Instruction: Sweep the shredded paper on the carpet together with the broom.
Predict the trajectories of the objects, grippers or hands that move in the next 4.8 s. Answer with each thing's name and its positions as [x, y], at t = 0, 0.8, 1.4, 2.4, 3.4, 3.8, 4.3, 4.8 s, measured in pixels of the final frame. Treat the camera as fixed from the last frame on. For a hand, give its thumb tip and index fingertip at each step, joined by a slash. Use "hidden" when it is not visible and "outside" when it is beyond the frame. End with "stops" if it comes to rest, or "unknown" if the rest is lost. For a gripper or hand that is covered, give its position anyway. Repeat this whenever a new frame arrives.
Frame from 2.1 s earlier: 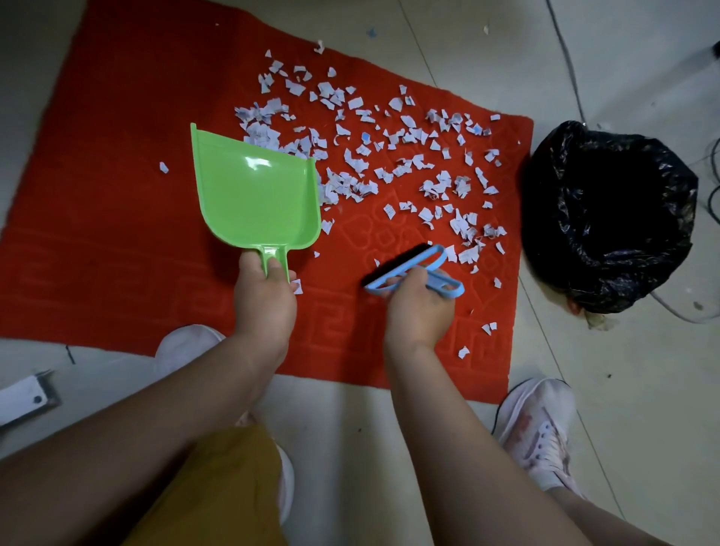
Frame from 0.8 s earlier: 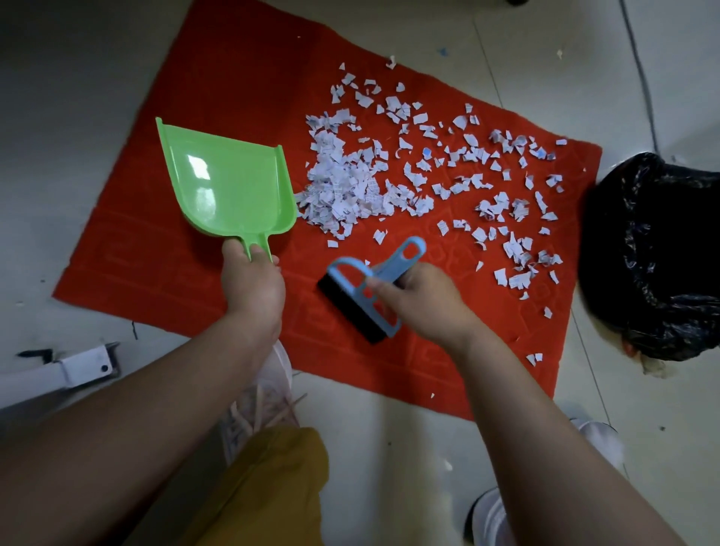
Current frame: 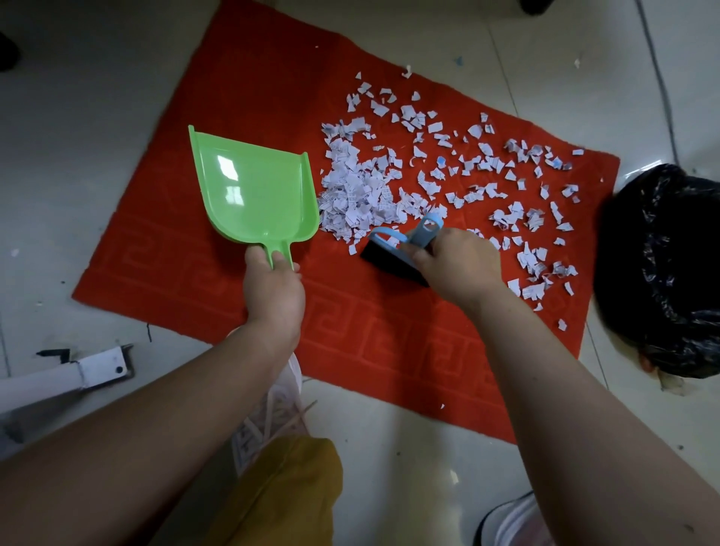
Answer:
green plastic dustpan: [257, 193] [398, 232] [402, 237] [419, 241] [416, 239] [406, 225] [402, 218] [392, 201]
small blue hand broom: [401, 248] [498, 429] [512, 431] [547, 379] [555, 293] [615, 271] [600, 254] [533, 226]
shredded white paper: [360, 193] [351, 190] [351, 190] [363, 196] [350, 189] [343, 179] [341, 176] [330, 171]
left hand: [272, 250]/[280, 247] [379, 287]/[387, 283] [384, 292]/[388, 287] [398, 298]/[402, 293] [398, 292]/[406, 292] [389, 279]/[399, 277] [385, 272]/[395, 270] [380, 256]/[388, 251]
right hand: [407, 239]/[427, 257] [514, 440]/[497, 444] [519, 443]/[515, 447] [572, 386]/[543, 405] [575, 285]/[553, 307] [628, 263]/[613, 282] [622, 245]/[604, 270] [557, 218]/[540, 244]

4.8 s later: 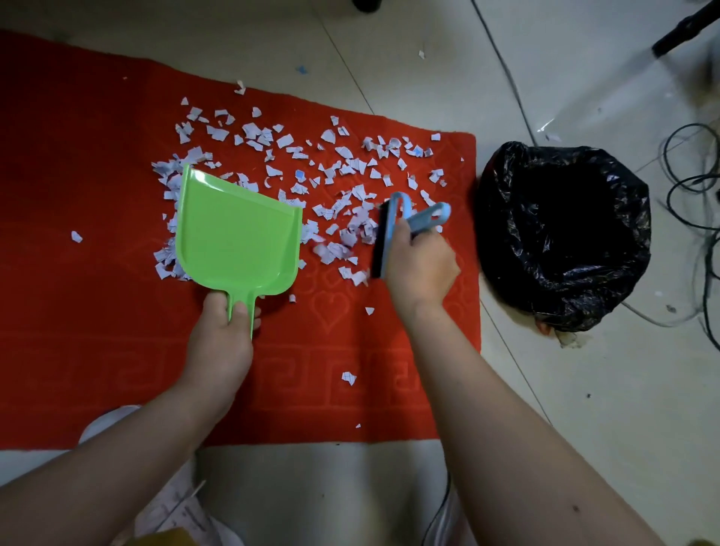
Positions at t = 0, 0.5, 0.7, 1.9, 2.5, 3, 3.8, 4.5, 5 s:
green plastic dustpan: [238, 236] [199, 213] [186, 211] [181, 198] [258, 202] [263, 203] [236, 194] [182, 184] [150, 180]
small blue hand broom: [394, 229] [345, 218] [383, 208] [387, 199] [458, 190] [457, 189] [352, 174] [336, 166] [299, 170]
shredded white paper: [171, 214] [295, 227] [285, 229] [264, 234] [189, 229] [191, 230] [181, 239] [270, 222] [258, 223]
left hand: [240, 298]/[249, 289] [209, 278]/[221, 269] [199, 277]/[209, 272] [197, 263]/[207, 254] [257, 266]/[268, 255] [263, 265]/[274, 258] [244, 260]/[252, 251] [202, 254]/[209, 238] [183, 248]/[186, 237]
right hand: [410, 217]/[407, 244] [353, 207]/[354, 232] [390, 197]/[388, 223] [402, 184]/[396, 215] [462, 183]/[460, 210] [463, 175]/[459, 202] [357, 167]/[362, 190] [347, 147]/[353, 171] [306, 151]/[315, 179]

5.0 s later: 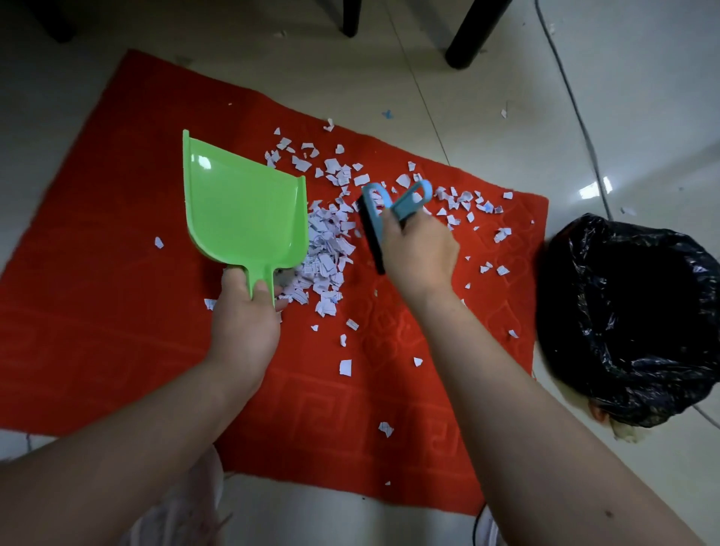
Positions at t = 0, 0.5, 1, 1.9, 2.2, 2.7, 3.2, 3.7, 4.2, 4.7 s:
green plastic dustpan: [245, 208] [250, 210] [346, 223] [343, 197] [347, 185] [345, 184] [341, 186] [329, 181] [306, 168] [301, 165]
small blue hand broom: [380, 217] [371, 221] [505, 232] [550, 196] [517, 206] [492, 197] [473, 184] [448, 161] [435, 162] [404, 156]
shredded white paper: [321, 253] [320, 256] [268, 254] [266, 248] [265, 248] [269, 244] [267, 244] [263, 242] [257, 238] [329, 251]
left hand: [260, 276]/[264, 266] [264, 279]/[272, 265] [332, 284]/[341, 280] [331, 262]/[330, 253] [338, 253]/[337, 244] [336, 250]/[336, 242] [335, 250]/[333, 245] [325, 247]/[323, 240] [304, 236]/[304, 229] [299, 238]/[299, 230]
right hand: [392, 202]/[394, 228] [386, 205]/[385, 231] [525, 212]/[520, 238] [567, 186]/[561, 209] [536, 182]/[530, 202] [504, 191]/[501, 215] [480, 179]/[480, 197] [457, 155]/[458, 170] [448, 142]/[450, 163] [417, 141]/[421, 166]

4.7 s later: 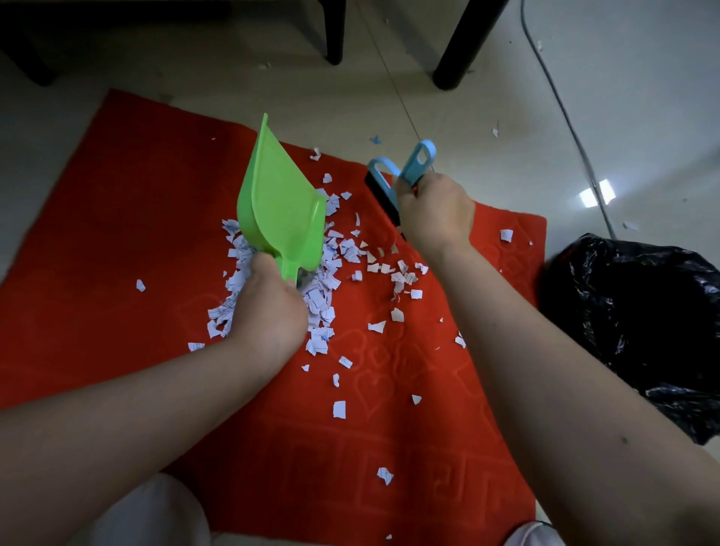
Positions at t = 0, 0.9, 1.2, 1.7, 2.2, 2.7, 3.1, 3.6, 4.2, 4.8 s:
green plastic dustpan: [282, 203] [268, 215] [265, 217] [271, 208] [265, 210] [313, 220] [366, 238] [378, 254] [369, 249] [377, 244]
small blue hand broom: [391, 186] [409, 248] [443, 252] [389, 225] [373, 227] [434, 267] [554, 339] [534, 329] [538, 295] [498, 290]
shredded white paper: [317, 287] [312, 291] [315, 288] [320, 285] [316, 286] [249, 284] [273, 286] stops
left hand: [283, 278]/[283, 269] [268, 289]/[268, 278] [269, 295]/[271, 287] [277, 283]/[277, 274] [270, 289]/[271, 282] [314, 293]/[313, 281] [362, 307]/[357, 294] [365, 319]/[362, 302] [359, 317]/[356, 301] [364, 312]/[361, 296]
right hand: [404, 171]/[409, 196] [417, 241]/[418, 266] [456, 242]/[453, 269] [398, 217]/[398, 240] [378, 225]/[383, 239] [455, 251]/[445, 280] [569, 329]/[557, 362] [555, 319]/[541, 344] [551, 279]/[537, 304] [501, 278]/[494, 304]

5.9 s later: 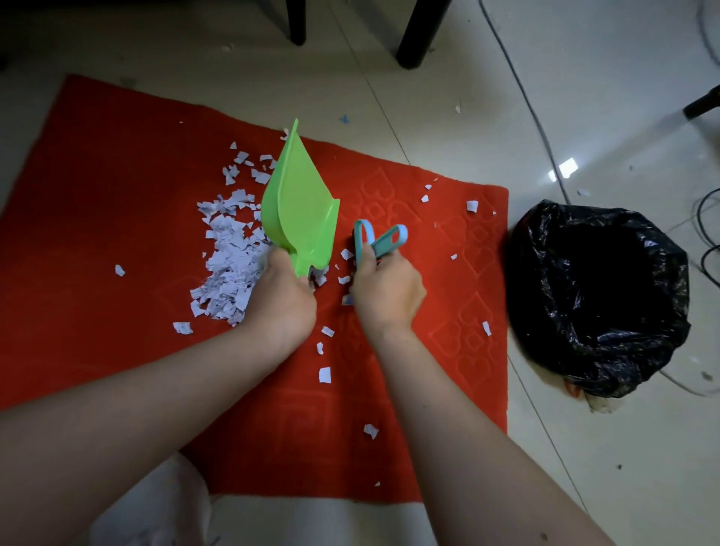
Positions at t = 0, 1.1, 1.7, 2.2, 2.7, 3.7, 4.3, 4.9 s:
green plastic dustpan: [299, 205] [275, 216] [281, 250] [285, 263] [264, 261] [284, 324] [294, 345] [272, 330]
small blue hand broom: [370, 247] [355, 258] [435, 366] [430, 353] [379, 321] [434, 478] [418, 452] [392, 398]
shredded white paper: [236, 261] [224, 264] [224, 267] [223, 271] [213, 270] [228, 280] [243, 281] [233, 275]
left hand: [299, 271]/[294, 259] [277, 286]/[271, 269] [277, 328]/[274, 309] [278, 337]/[276, 327] [260, 336]/[257, 321] [264, 404]/[259, 392] [275, 422]/[271, 404] [257, 408]/[251, 395]
right hand: [372, 241]/[375, 256] [358, 250]/[360, 269] [451, 360]/[441, 387] [450, 346]/[437, 371] [398, 319]/[387, 339] [451, 483]/[435, 489] [434, 469]/[424, 459] [403, 407]/[394, 402]

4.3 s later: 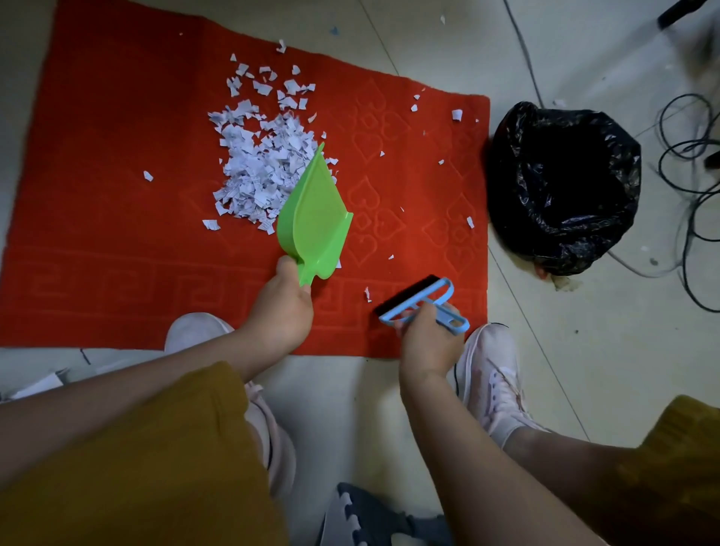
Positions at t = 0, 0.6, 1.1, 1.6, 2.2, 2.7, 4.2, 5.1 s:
green plastic dustpan: [314, 221] [295, 209] [279, 195] [269, 176] [333, 146] [317, 134] [293, 133] [357, 119]
small blue hand broom: [417, 302] [395, 264] [368, 224] [363, 208] [433, 193] [415, 172] [412, 174] [499, 194]
shredded white paper: [266, 169] [257, 164] [242, 163] [305, 159] [266, 161] [259, 161] [245, 159] [272, 162]
left hand: [305, 280]/[299, 270] [288, 271]/[282, 264] [277, 259]/[269, 251] [270, 243]/[264, 236] [327, 209]/[318, 193] [315, 196]/[310, 184] [295, 198]/[289, 185] [347, 175]/[340, 166]
right hand: [431, 310]/[423, 307] [404, 267]/[397, 268] [371, 227]/[360, 230] [364, 201]/[351, 208] [442, 178]/[432, 201] [415, 160]/[411, 182] [428, 158]/[418, 186] [514, 182]/[506, 203]

